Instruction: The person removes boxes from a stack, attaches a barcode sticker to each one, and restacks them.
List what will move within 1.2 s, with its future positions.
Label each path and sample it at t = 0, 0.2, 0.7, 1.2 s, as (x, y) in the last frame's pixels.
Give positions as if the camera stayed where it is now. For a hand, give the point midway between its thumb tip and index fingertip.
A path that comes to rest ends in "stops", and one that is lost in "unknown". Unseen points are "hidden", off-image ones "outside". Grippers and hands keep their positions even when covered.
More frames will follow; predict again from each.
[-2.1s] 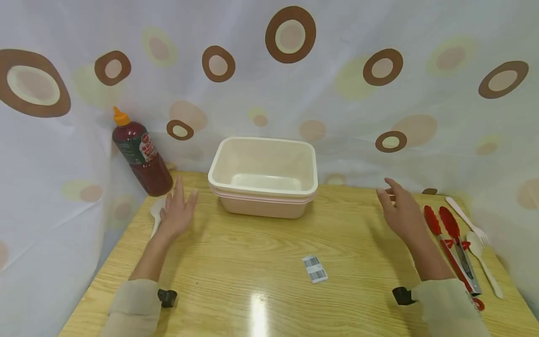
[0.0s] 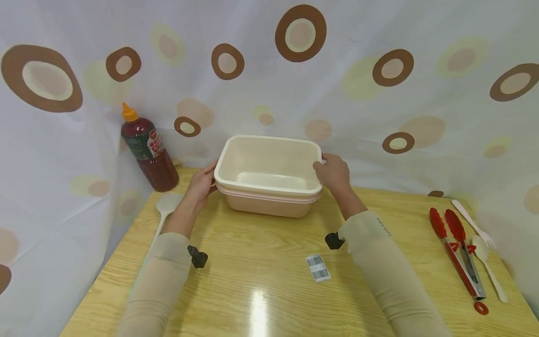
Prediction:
cream plastic box: (269, 168) (269, 167) (270, 156) (291, 138)
right hand: (322, 159) (322, 157) (328, 141) (354, 123)

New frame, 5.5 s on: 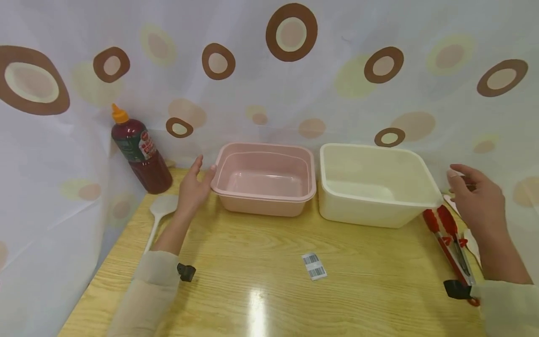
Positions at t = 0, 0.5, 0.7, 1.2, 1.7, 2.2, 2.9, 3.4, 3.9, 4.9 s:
barcode sticker backing sheet: (314, 266) (314, 266) (314, 266) (314, 266) (314, 266) (314, 266) (312, 264) (306, 265) (306, 268) (300, 233)
small barcode sticker: (311, 258) (311, 258) (311, 258) (311, 258) (311, 258) (311, 258) (309, 257) (301, 261) (301, 263) (299, 225)
left hand: (217, 160) (223, 168) (232, 173) (266, 198) (309, 241) (315, 255) (310, 253) (308, 251) (306, 248) (301, 224)
right hand: (448, 170) (389, 208) (370, 219) (345, 234) (329, 248) (321, 255) (320, 258) (316, 261) (313, 260) (309, 223)

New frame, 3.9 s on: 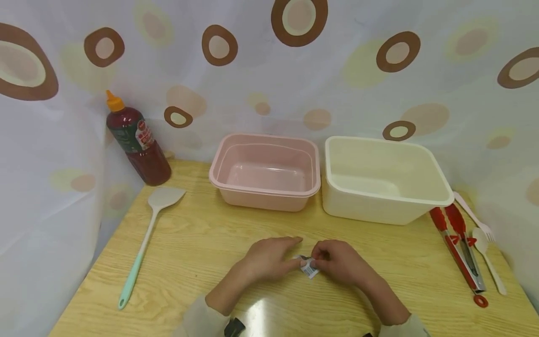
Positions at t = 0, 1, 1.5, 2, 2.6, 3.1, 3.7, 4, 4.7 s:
barcode sticker backing sheet: (308, 266) (303, 230) (304, 230) (304, 231) (304, 232) (303, 232) (303, 231) (305, 236) (304, 238)
small barcode sticker: (303, 260) (303, 222) (303, 221) (302, 222) (302, 224) (301, 222) (301, 222) (302, 227) (304, 228)
left hand: (309, 246) (305, 221) (305, 220) (305, 222) (305, 222) (305, 222) (305, 222) (307, 225) (307, 227)
right hand: (316, 257) (312, 219) (317, 218) (318, 220) (315, 221) (314, 220) (314, 220) (314, 223) (315, 224)

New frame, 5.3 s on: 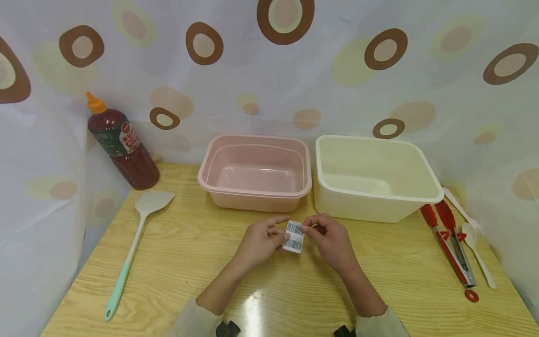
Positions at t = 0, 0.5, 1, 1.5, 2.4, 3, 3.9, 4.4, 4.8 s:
barcode sticker backing sheet: (294, 238) (295, 237) (291, 233) (291, 232) (292, 235) (294, 239) (292, 249) (288, 252) (288, 252)
left hand: (295, 225) (298, 235) (294, 231) (294, 228) (297, 232) (296, 237) (294, 242) (292, 231) (296, 230)
right hand: (307, 225) (307, 223) (303, 224) (296, 226) (299, 226) (307, 221) (312, 218) (310, 220) (300, 225)

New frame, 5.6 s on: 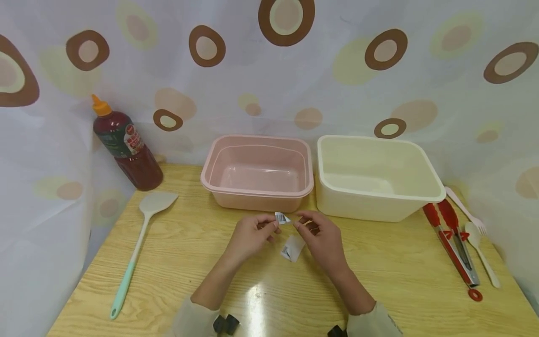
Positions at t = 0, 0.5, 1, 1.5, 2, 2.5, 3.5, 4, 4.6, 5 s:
small barcode sticker: (282, 218) (275, 219) (274, 214) (275, 209) (274, 207) (274, 207) (270, 206) (273, 205) stops
left hand: (286, 221) (279, 220) (271, 220) (272, 215) (272, 214) (271, 212) (270, 211) (270, 211) (280, 205) (279, 204)
right hand: (299, 218) (287, 221) (287, 211) (288, 207) (287, 205) (288, 205) (279, 205) (287, 203) stops

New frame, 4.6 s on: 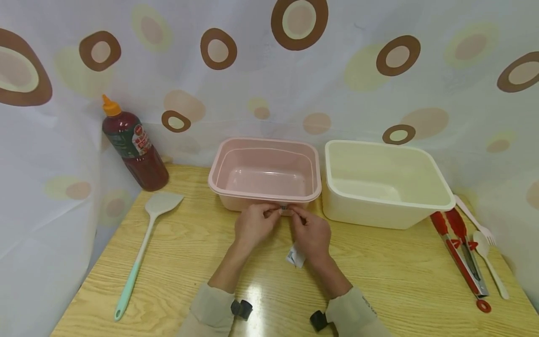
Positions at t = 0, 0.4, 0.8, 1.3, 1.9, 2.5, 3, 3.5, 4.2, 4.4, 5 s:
right hand: (296, 207) (295, 209) (294, 211) (284, 209) (284, 207) (295, 209) (290, 211) (295, 208) (289, 209) stops

